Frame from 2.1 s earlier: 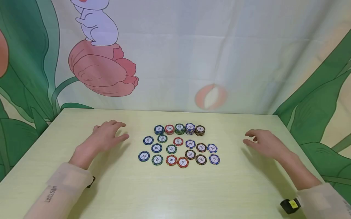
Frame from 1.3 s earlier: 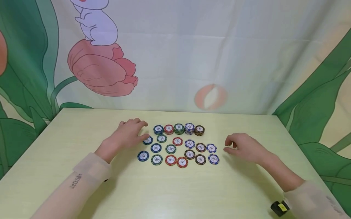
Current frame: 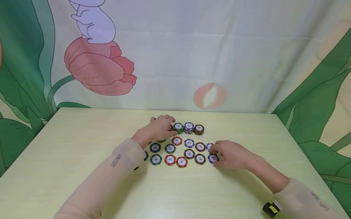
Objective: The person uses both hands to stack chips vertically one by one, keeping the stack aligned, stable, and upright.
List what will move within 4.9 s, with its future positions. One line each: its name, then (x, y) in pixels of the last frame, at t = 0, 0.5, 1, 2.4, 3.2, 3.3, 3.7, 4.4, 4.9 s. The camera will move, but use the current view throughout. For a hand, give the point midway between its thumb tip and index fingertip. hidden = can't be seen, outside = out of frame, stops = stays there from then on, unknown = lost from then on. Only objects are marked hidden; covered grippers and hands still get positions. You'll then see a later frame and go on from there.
purple poker chip: (213, 158) (213, 158) (213, 159) (198, 132) (190, 127) stops
left hand: (172, 125) (177, 125) (181, 126) stops
right hand: (204, 154) (205, 155) (207, 155) (192, 131) (185, 126) (186, 126) (187, 126) (186, 126) (192, 129)

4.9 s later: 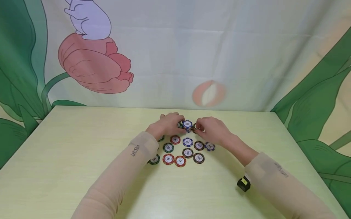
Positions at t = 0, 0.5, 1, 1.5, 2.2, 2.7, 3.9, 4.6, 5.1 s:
purple poker chip: (210, 146) (210, 146) (210, 146) (210, 146) (209, 144) (204, 136) (190, 125) (188, 124) (187, 123)
right hand: (191, 128) (200, 139) (202, 143) (204, 143) (204, 142) (198, 135) (185, 125) stops

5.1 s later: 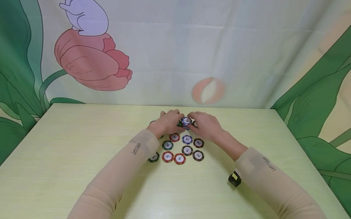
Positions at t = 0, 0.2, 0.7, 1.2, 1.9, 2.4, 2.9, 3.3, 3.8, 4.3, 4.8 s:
dark brown poker chip: (198, 156) (198, 156) (198, 156) (198, 156) (198, 156) (198, 156) (198, 158) (198, 156) (196, 137) (195, 128) (197, 125)
left hand: (180, 123) (180, 123) (179, 121) (180, 122) (192, 148) (193, 153) (191, 154) (191, 151) (190, 135) (190, 127) (191, 125)
right hand: (184, 120) (187, 119) (193, 124) stops

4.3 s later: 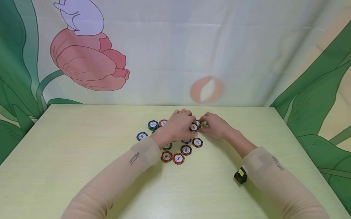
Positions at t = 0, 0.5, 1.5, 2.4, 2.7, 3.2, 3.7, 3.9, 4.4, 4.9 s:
dark brown poker chip: (197, 142) (197, 142) (197, 142) (197, 142) (197, 142) (198, 143) (198, 144) (197, 144) (197, 137) (196, 128)
left hand: (188, 126) (189, 124) (191, 122) (192, 126) (192, 133) (190, 142) (189, 142) (189, 141) (190, 135) (188, 127)

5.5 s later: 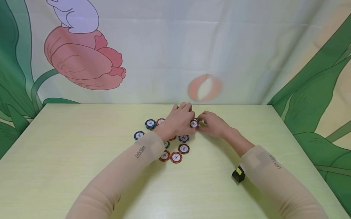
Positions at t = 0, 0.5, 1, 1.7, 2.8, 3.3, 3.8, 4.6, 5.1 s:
dark brown poker chip: (184, 148) (184, 148) (184, 148) (184, 148) (185, 149) (189, 148) (189, 147) (191, 143) (191, 133)
left hand: (187, 124) (187, 123) (187, 123) (189, 121) (181, 142) (183, 141) (183, 145) (185, 141) (183, 132)

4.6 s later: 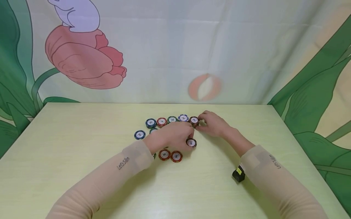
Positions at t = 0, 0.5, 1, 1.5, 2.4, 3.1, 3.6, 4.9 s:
dark brown poker chip: (191, 142) (191, 132) (193, 124) (195, 123) (194, 121) stops
left hand: (185, 141) (184, 131) (186, 124) (188, 123) (187, 123) (187, 122) (187, 121) (177, 121)

